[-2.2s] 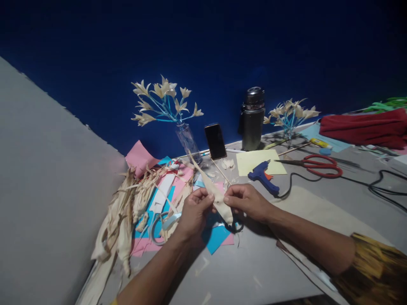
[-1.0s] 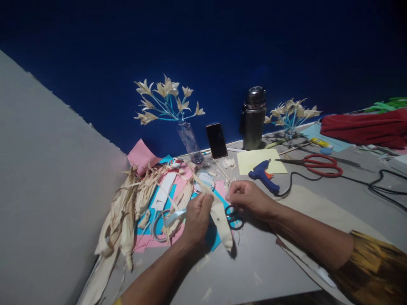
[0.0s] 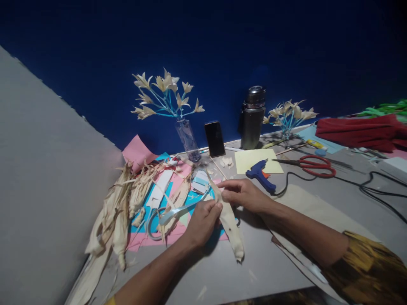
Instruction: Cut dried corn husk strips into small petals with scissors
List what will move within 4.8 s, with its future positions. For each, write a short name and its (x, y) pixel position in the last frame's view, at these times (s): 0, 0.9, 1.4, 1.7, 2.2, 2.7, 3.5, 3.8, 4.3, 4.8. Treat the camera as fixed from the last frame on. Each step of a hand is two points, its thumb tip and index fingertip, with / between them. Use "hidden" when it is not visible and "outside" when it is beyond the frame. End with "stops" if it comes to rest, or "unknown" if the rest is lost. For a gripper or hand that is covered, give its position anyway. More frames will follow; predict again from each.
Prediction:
dried corn husk strip: (228, 220) (223, 204) (228, 229) (232, 236) (231, 234) (228, 227) (223, 226) (228, 226) (228, 229) (225, 238)
left hand: (224, 203)/(220, 222) (202, 186)/(200, 196) (223, 203)/(216, 214) (223, 205)/(215, 218) (220, 202)/(210, 215) (219, 202)/(214, 212) (212, 198)/(209, 207) (225, 205)/(218, 219) (229, 214)/(221, 227) (221, 207)/(214, 216)
right hand: (222, 195)/(218, 192) (225, 192)/(230, 193) (220, 199)/(218, 203) (223, 201)/(225, 204) (219, 204)/(226, 208) (224, 206)/(230, 201) (218, 213)/(222, 204) (219, 207)/(227, 202) (220, 200)/(226, 195) (225, 197)/(231, 194)

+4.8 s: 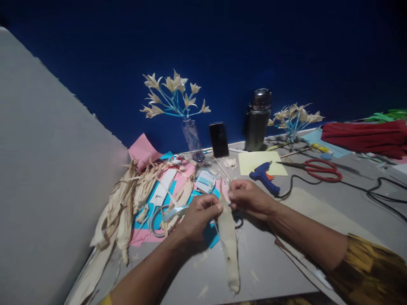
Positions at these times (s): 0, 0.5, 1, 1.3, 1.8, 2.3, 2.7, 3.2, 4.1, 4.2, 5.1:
dried corn husk strip: (228, 237) (228, 241) (229, 240) (223, 229) (221, 201) (215, 219) (207, 190) (208, 190) (212, 189) (213, 189) (191, 197)
black-handled scissors: (237, 221) (237, 221) (237, 221) (237, 221) (237, 221) (237, 221) (237, 221) (223, 219) (222, 191) (223, 190) (221, 195)
left hand: (225, 206)/(217, 215) (227, 207)/(220, 218) (229, 206)/(223, 216) (218, 198)/(215, 204) (221, 198)/(215, 205) (222, 199)/(216, 206) (210, 190)/(202, 195) (205, 189)/(200, 194) (210, 190)/(206, 198) (211, 191)/(206, 199) (189, 193)/(184, 199)
right hand: (228, 197)/(235, 194) (221, 204)/(229, 201) (222, 204)/(230, 202) (226, 200)/(230, 197) (231, 186)/(226, 188) (224, 194)/(227, 205) (226, 204)/(229, 207) (234, 219)/(230, 216) (216, 203)/(229, 210) (217, 202)/(231, 210) (225, 216)/(239, 216)

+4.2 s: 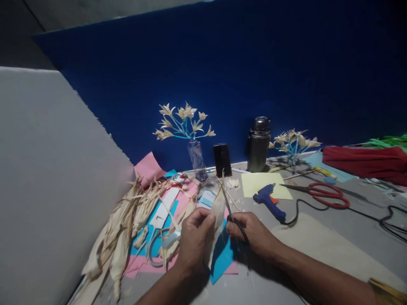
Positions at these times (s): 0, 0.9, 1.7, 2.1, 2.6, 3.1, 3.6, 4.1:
dried corn husk strip: (218, 212) (195, 220) (184, 243) (189, 249) (193, 256) (226, 238) (231, 250) (231, 247)
black-handled scissors: (231, 215) (228, 220) (231, 246) (230, 254) (232, 256) (247, 212) (242, 215) (245, 211)
left hand: (216, 214)/(211, 223) (195, 216)/(189, 221) (189, 235)/(180, 240) (192, 242)/(182, 247) (193, 250)/(184, 254) (226, 222)/(220, 236) (229, 225)/(221, 233) (228, 230)/(224, 234)
right hand: (222, 227)/(236, 236) (230, 243)/(245, 244) (244, 270)/(254, 261) (240, 276)/(251, 268) (238, 278)/(254, 269) (230, 228)/(228, 221) (228, 231)/(234, 229) (230, 224)/(237, 223)

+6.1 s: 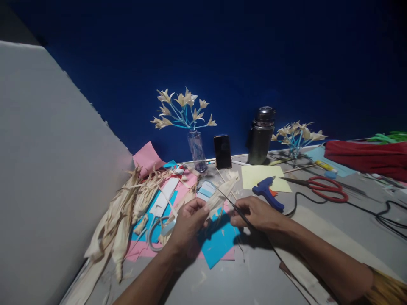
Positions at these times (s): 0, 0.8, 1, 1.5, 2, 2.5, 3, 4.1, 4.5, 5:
dried corn husk strip: (217, 197) (208, 199) (211, 204) (213, 206) (206, 222) (201, 201) (226, 219) (223, 215) stops
black-handled scissors: (233, 206) (226, 218) (225, 221) (224, 220) (225, 227) (228, 233) (239, 201) (235, 202) (237, 201) (238, 202)
left hand: (212, 207)/(207, 212) (206, 204)/(200, 208) (210, 209)/(203, 208) (212, 210)/(202, 206) (206, 205)/(205, 207) (201, 201)/(197, 208) (223, 219)/(220, 232) (228, 223)/(223, 232) (223, 220)/(221, 226) (221, 215)/(221, 222)

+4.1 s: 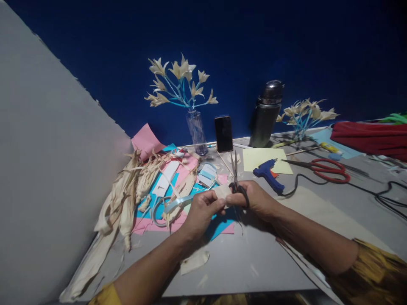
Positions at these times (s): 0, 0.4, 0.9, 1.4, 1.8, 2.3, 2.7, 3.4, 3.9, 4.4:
dried corn husk strip: (223, 194) (223, 195) (223, 195) (204, 182) (206, 185) (208, 187) (212, 192) (192, 181) hidden hidden
black-handled scissors: (235, 181) (238, 180) (239, 181) (224, 200) (223, 202) (223, 202) (225, 201) (231, 188) (234, 182) (238, 179)
left hand: (228, 200)/(223, 209) (223, 198)/(221, 204) (221, 194)/(221, 200) (204, 183)/(205, 185) (210, 186)/(207, 191) (210, 187)/(207, 193) (213, 191)/(208, 197) (191, 191)/(194, 185) (204, 191)/(206, 193) (221, 204)/(225, 205)
right hand: (227, 199)/(233, 199) (226, 198)/(235, 197) (225, 199)/(233, 198) (222, 221)/(226, 221) (220, 223)/(232, 222) (218, 223)/(234, 221) (219, 219)/(232, 223) (223, 203)/(236, 208) (223, 197)/(232, 200) (228, 195)/(230, 191)

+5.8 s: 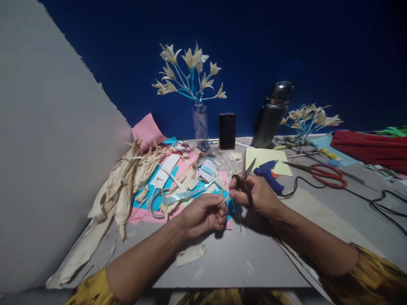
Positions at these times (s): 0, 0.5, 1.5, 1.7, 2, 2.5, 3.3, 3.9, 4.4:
dried corn husk strip: (223, 202) (226, 198) (229, 198) (228, 197) (229, 201) (225, 192) (221, 190) (207, 186) (209, 187)
black-handled scissors: (243, 179) (238, 176) (244, 174) (243, 172) (247, 171) (246, 173) (239, 176) (229, 195) (230, 197)
left hand: (225, 197)/(223, 208) (229, 200)/(222, 204) (229, 200)/(222, 205) (229, 200)/(223, 204) (230, 204)/(222, 207) (225, 194)/(219, 198) (217, 189)/(212, 192) (204, 186)/(198, 188) (205, 187)/(199, 189)
right hand: (230, 194)/(231, 188) (229, 195)/(228, 189) (237, 193)/(235, 192) (233, 191)/(231, 188) (238, 191)/(238, 189) (230, 190)/(234, 185) (228, 192)/(231, 191) (233, 218)/(237, 221) (235, 221)/(243, 221)

